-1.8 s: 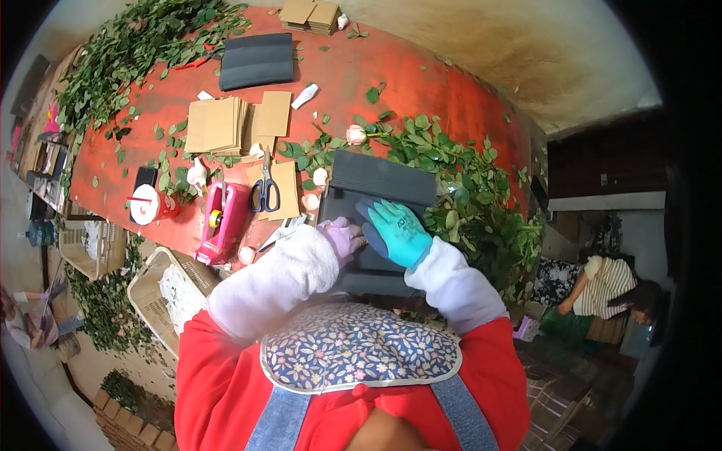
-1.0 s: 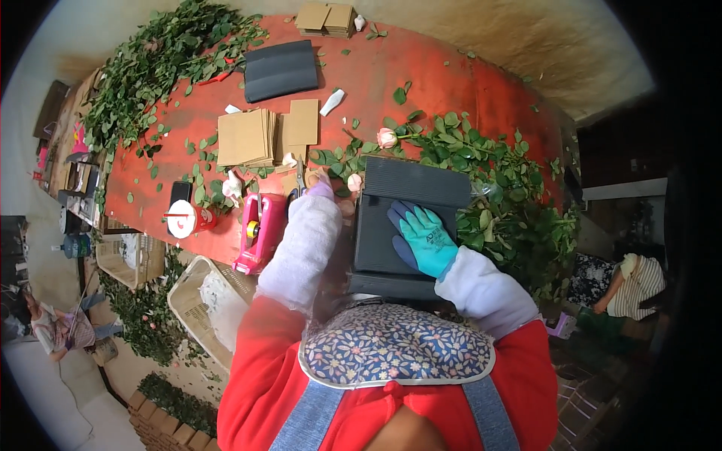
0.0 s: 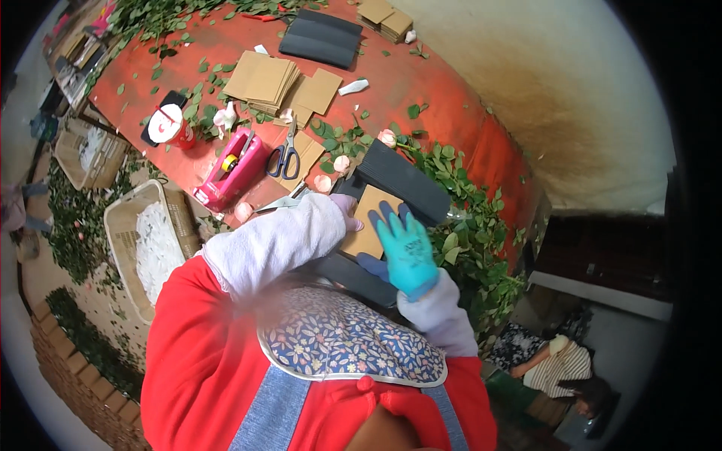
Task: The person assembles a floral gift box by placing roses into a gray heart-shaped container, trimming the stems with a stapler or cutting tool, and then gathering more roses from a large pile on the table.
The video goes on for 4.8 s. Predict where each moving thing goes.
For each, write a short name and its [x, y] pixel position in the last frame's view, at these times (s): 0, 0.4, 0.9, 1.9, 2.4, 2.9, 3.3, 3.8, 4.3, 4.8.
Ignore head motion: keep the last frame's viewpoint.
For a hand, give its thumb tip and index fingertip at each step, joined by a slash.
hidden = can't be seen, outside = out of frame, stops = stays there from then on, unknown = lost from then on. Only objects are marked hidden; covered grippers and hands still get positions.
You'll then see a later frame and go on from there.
brown cardboard piece: [371, 222] [361, 220] [364, 220] [363, 229] [356, 220] [373, 214] stops
single pink rose: [387, 139] [387, 139] [387, 139] [402, 135] [538, 164] [342, 247] hidden hidden hidden [392, 272]
left hand: [360, 224]/[351, 215] [340, 211]/[330, 201] [346, 225]/[345, 204] [344, 245]/[351, 216] [336, 217]/[354, 205] [341, 235]/[360, 213] [335, 252]/[355, 216] [354, 234]/[364, 202] [341, 229]/[339, 212] [364, 233]/[361, 220]
right hand: [369, 251]/[377, 213] [358, 251]/[368, 212] [358, 254]/[368, 216] [406, 146]/[406, 140] [475, 240]/[476, 220] [357, 265]/[357, 246] [348, 270]/[356, 259] [344, 268]/[357, 256] [376, 257]/[386, 232] [433, 331]/[441, 321]

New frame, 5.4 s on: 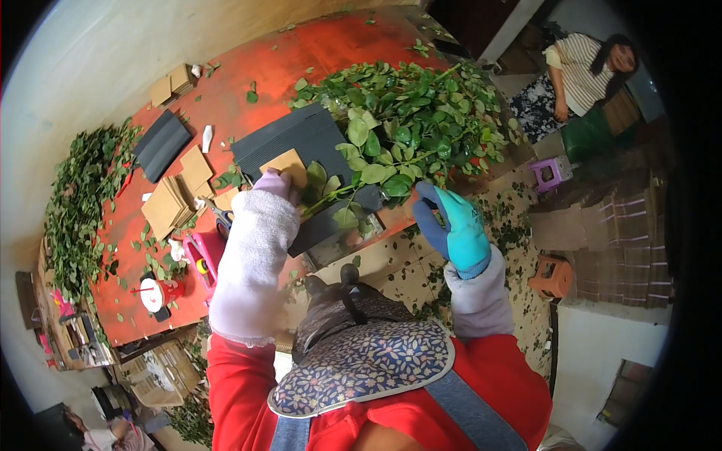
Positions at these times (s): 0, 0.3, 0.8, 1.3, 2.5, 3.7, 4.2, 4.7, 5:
single pink rose: [329, 197] [325, 200] [301, 217] [301, 217] [301, 217] [301, 217] hidden hidden hidden
gray metal stapler: [261, 240] [261, 240] [261, 240] [270, 236] [289, 177] [252, 214] stops
left hand: [281, 223]/[282, 213] [292, 221]/[294, 209] [260, 248]/[237, 235] [289, 268]/[255, 246] [279, 206]/[270, 173] [227, 356]/[223, 338] [122, 332]/[119, 322] [89, 354]/[83, 343] [67, 347]/[61, 337]
right hand: [421, 215]/[423, 190] [391, 213]/[387, 187] [314, 184]/[304, 175] [305, 185]/[304, 177] [303, 176]/[287, 159] [271, 243]/[253, 230] [111, 298]/[100, 279] [60, 312]/[48, 307] [46, 294]/[38, 287]

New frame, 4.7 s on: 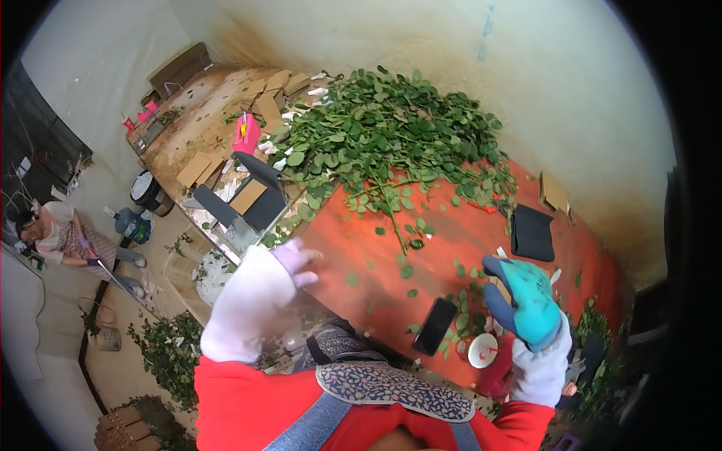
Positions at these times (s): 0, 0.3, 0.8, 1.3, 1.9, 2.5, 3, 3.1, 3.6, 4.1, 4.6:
small bunch of net-sleeved roses: hidden hidden [317, 161] [335, 116] [329, 140] [452, 39] [342, 185] [341, 189] hidden hidden hidden
left hand: [314, 279]/[318, 256] [262, 209]/[267, 189] [308, 237]/[321, 226] [332, 220]/[338, 210] [330, 235]/[338, 225] [336, 241]/[345, 235] [283, 160]/[289, 154] [288, 163]/[294, 160] [326, 114]/[333, 111] [290, 105]/[287, 104] [338, 264]/[358, 259]
right hand: [496, 289]/[498, 263] [353, 152]/[349, 127] [330, 161]/[330, 158] [331, 116]/[332, 113] [344, 126]/[344, 127] [427, 84]/[423, 67] [352, 190]/[360, 183] [348, 194]/[356, 190] [391, 107]/[397, 85] [389, 99]/[393, 85] [405, 80]/[402, 75]

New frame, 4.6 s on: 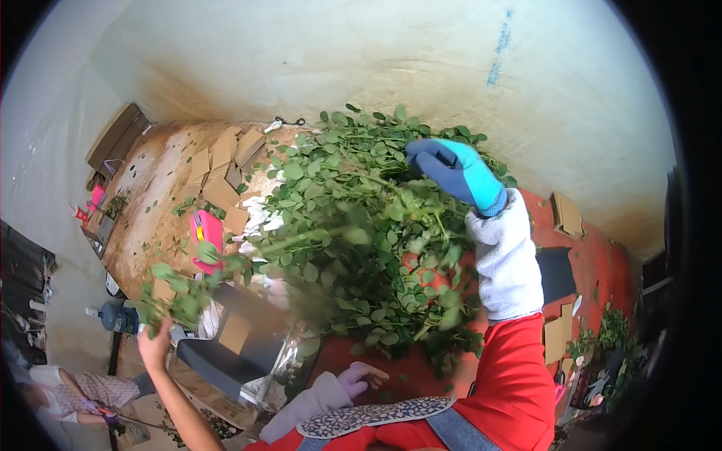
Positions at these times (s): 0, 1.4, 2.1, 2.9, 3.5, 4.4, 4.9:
bunch of four pink roses: hidden [330, 151] [332, 109] [348, 126] [430, 62] [349, 154] [353, 146]
left hand: [364, 386]/[384, 376] [377, 389]/[387, 377] [287, 355]/[296, 346] [281, 347]/[295, 341] [281, 388]/[303, 380] [288, 384]/[307, 374] [285, 390]/[302, 376]
right hand: [420, 161]/[411, 148] [344, 157]/[345, 149] [362, 126]/[364, 123] [381, 129]/[379, 124] [442, 104]/[438, 91] [378, 156]/[377, 149] [390, 142]/[390, 133]

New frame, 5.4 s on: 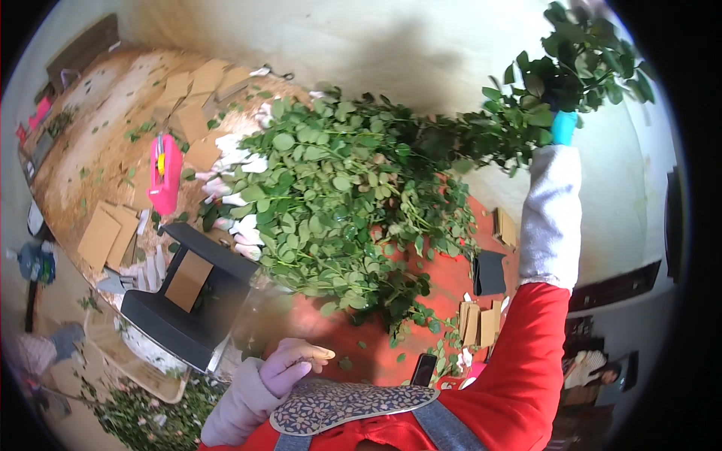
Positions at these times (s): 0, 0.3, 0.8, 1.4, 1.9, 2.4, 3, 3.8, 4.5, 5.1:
bunch of four pink roses: [553, 90] [599, 209] [596, 266] [590, 373] [502, 447] [467, 446] [484, 440] [471, 449] [506, 443] [518, 424]
white mesh bud sleeves: hidden hidden hidden [593, 377] [537, 412] [492, 430] [497, 423] [481, 439] [516, 429] [523, 415]
left hand: [308, 367]/[325, 357] [335, 393]/[351, 383] [388, 301]/[390, 284] [428, 237]/[430, 222] [465, 404]/[471, 405] [486, 442]/[504, 420] [502, 436]/[513, 429] [489, 447]/[493, 441] [515, 433]/[523, 428] [523, 417]/[523, 415]
right hand: [545, 76]/[547, 66] [605, 184]/[608, 173] [589, 277]/[592, 268] [595, 389]/[600, 383] outside [452, 446]/[451, 442] [456, 446]/[455, 440] [465, 444]/[465, 437] outside/[501, 445] [525, 425]/[526, 417]

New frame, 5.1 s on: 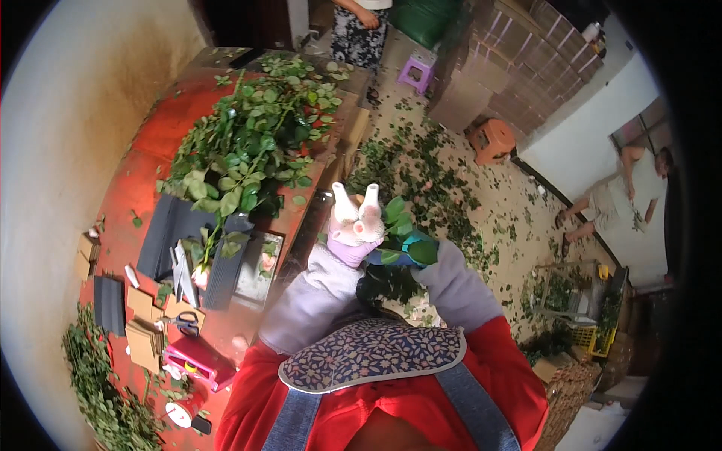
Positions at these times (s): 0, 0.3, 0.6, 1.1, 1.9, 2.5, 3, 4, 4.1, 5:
bunch of four pink roses: [378, 235] [402, 217] [404, 225] [395, 238] [380, 249] [386, 235] [381, 243] [396, 243] [399, 238] [408, 239]
white mesh bud sleeves: [357, 214] [389, 202] [380, 193] [317, 247] hidden hidden hidden hidden hidden hidden
left hand: [370, 208]/[366, 201] [385, 219]/[390, 175] [356, 171]/[370, 177] [314, 235]/[313, 224] [375, 267]/[367, 282] [292, 384]/[286, 385] [329, 354]/[325, 351] [390, 265]/[369, 242] [389, 265]/[371, 244] [404, 268]/[392, 245]
right hand: [392, 215]/[365, 208] [397, 190]/[372, 184] [394, 193]/[369, 190] [381, 217]/[355, 219] [367, 235]/[343, 239] [374, 228]/[350, 231] [371, 227]/[348, 230] [401, 234]/[378, 233] [403, 234]/[380, 233] [409, 240]/[387, 237]

